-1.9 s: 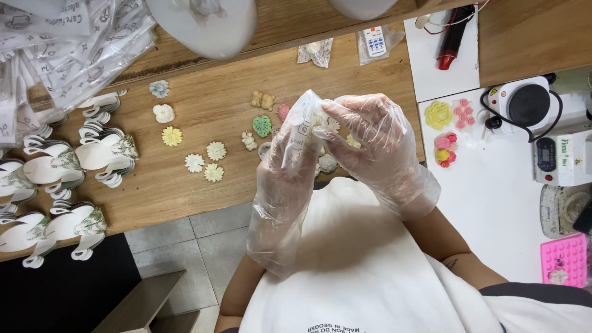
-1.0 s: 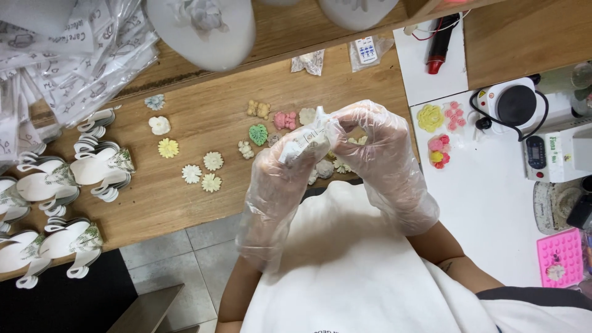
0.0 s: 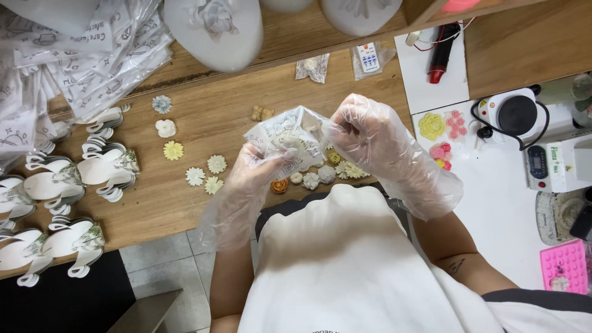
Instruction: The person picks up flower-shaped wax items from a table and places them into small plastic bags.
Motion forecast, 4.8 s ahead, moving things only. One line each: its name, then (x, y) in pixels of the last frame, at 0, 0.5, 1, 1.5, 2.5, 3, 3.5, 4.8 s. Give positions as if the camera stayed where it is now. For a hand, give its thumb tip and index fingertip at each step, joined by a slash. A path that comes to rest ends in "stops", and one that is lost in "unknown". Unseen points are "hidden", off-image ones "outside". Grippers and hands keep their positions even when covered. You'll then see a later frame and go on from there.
small plastic bag with printed card: (289, 141) (310, 117) (273, 138) (276, 143) (239, 153) (225, 173) (225, 172) (285, 158)
pale yellow wax flower: (294, 142) (318, 111) (259, 130) (266, 139) (303, 138) (305, 140) (327, 121) (350, 127)
left hand: (291, 152)/(291, 135) (260, 135)/(296, 119) (238, 142)/(237, 100) (258, 151)/(237, 112) (200, 153)/(193, 119) (188, 171)/(185, 145) (188, 168)/(187, 140) (256, 168)/(275, 159)
right hand: (331, 128)/(339, 131) (330, 139)/(324, 136) (320, 150)/(338, 130) (314, 149)/(305, 137) (310, 148)/(303, 124) (309, 156)/(307, 125) (328, 134)/(331, 110) (296, 158)/(293, 154)

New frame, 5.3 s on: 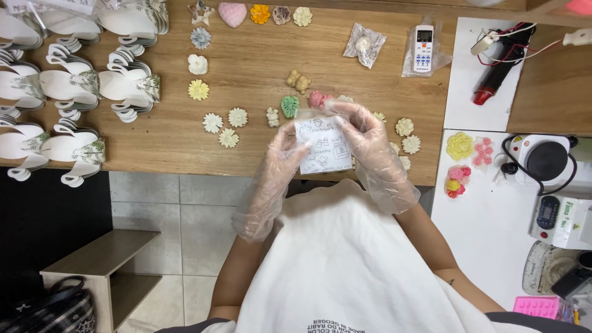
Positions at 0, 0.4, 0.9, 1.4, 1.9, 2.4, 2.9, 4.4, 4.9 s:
small plastic bag with printed card: (324, 144) (326, 158) (308, 161) (352, 209) (467, 102) outside outside hidden hidden
left hand: (311, 146)/(307, 128) (306, 147)/(311, 136) (293, 141)/(290, 127) (341, 173)/(355, 161) (4, 66)/(13, 47) outside outside (259, 151)/(255, 128) (266, 173)/(261, 154)
right hand: (336, 120)/(330, 109) (340, 136)/(334, 135) (335, 151)/(325, 137) (383, 192)/(382, 173) (520, 126)/outside outside outside (377, 103)/(380, 98) (373, 64)/(374, 72)

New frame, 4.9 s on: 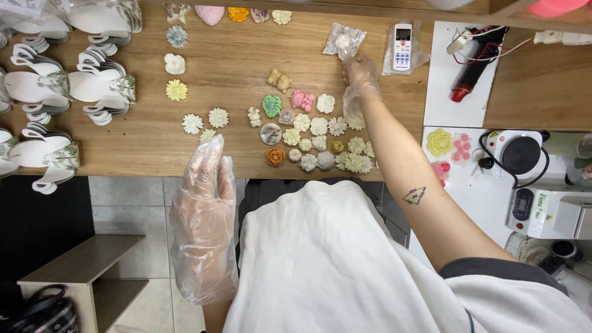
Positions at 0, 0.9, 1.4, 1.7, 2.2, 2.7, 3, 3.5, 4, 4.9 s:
crinkled plastic bag with printed card: (343, 42) (296, 130) (327, 183) (331, 181) (330, 125) (329, 129) (324, 126) (324, 133) (331, 127) (267, 113)
round white wax flower: (342, 40) hidden hidden hidden hidden hidden hidden hidden hidden (279, 112)
left hand: (226, 162)/(219, 142) (294, 133)/(309, 126) (311, 189)/(322, 180) (301, 173)/(318, 177) (325, 135)/(330, 123) (319, 131)/(320, 121) (314, 125)/(318, 116) (312, 137)/(316, 129) (302, 122)/(334, 126) (271, 126)/(242, 69)
right hand: (344, 55)/(346, 64) (326, 143)/(335, 123) (335, 159)/(323, 142) (328, 154)/(324, 144) (351, 106)/(357, 100) (372, 105)/(364, 109) (354, 119)/(358, 89) (367, 95)/(364, 98) (344, 128)/(345, 119) (316, 140)/(302, 126)

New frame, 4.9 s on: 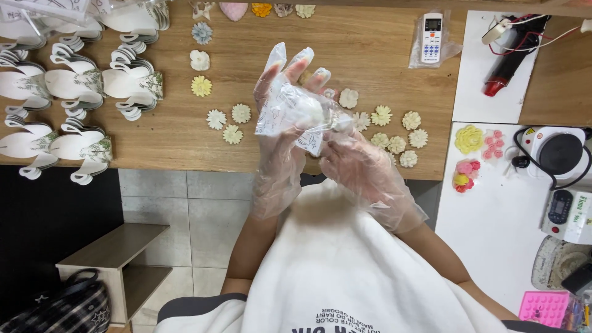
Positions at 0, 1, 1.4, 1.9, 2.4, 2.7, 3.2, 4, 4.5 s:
crinkled plastic bag with printed card: (298, 113) (273, 118) (281, 123) (279, 127) (275, 127) (277, 127) (285, 132) (317, 139) (332, 127)
round white wax flower: (307, 111) (349, 131) (341, 149) (339, 148) (353, 136) (382, 108) (360, 100) (360, 105) (360, 105)
left hand: (305, 126)/(277, 69) (249, 116)/(257, 74) (255, 115)/(266, 81) (253, 119)/(267, 88) (251, 119)/(266, 88) (252, 121)/(269, 93) (264, 127)/(278, 100) (302, 133)/(326, 130) (326, 138)/(326, 129)
right hand: (345, 139)/(331, 125) (366, 129)/(345, 119) (345, 159)/(338, 116) (333, 163)/(328, 129) (344, 151)/(342, 130) (371, 116)/(377, 101) (360, 108)/(363, 90) (327, 144)/(326, 127) (346, 120)/(342, 118)

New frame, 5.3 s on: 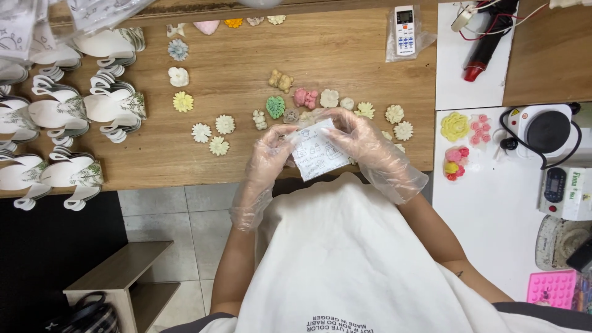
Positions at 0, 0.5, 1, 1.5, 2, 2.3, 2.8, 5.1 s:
crinkled plastic bag with printed card: (317, 150) (322, 153) (308, 167) (283, 177) (265, 197) (260, 192) (250, 161) hidden
left hand: (297, 140)/(297, 128) (292, 147)/(295, 141) (300, 153)/(290, 154) (273, 163)/(266, 150) (250, 176)/(255, 174) (236, 176)/(246, 182) (142, 170)/(133, 145) (193, 109)/(160, 31)
right hand: (322, 130)/(316, 120) (330, 126)/(327, 124) (309, 143)/(305, 126) (281, 155)/(279, 154) (254, 179)/(256, 175) (262, 177)/(268, 172) (283, 146)/(276, 140) (323, 63)/(350, 6)

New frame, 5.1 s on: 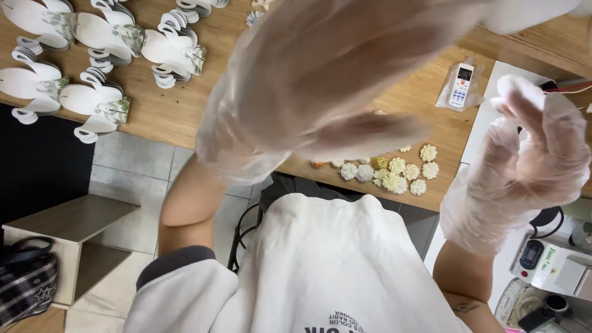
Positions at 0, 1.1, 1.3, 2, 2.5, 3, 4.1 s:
cream wax daisy: (260, 120) (260, 120) (283, 93) (355, 105) (423, 142) (421, 149) (433, 148)
left hand: (354, 122)/(377, 47) (272, 106)/(283, 73) (275, 105)/(287, 80) (346, 131)/(342, 94) (392, 169)/(395, 127) (396, 174)/(393, 135) (403, 174)/(401, 135)
right hand: (493, 127)/(537, 90) (361, 173)/(364, 158) (366, 176)/(370, 163) (377, 178)/(377, 164) (408, 175)/(404, 154) (416, 174)/(402, 161) (434, 159)/(409, 158)

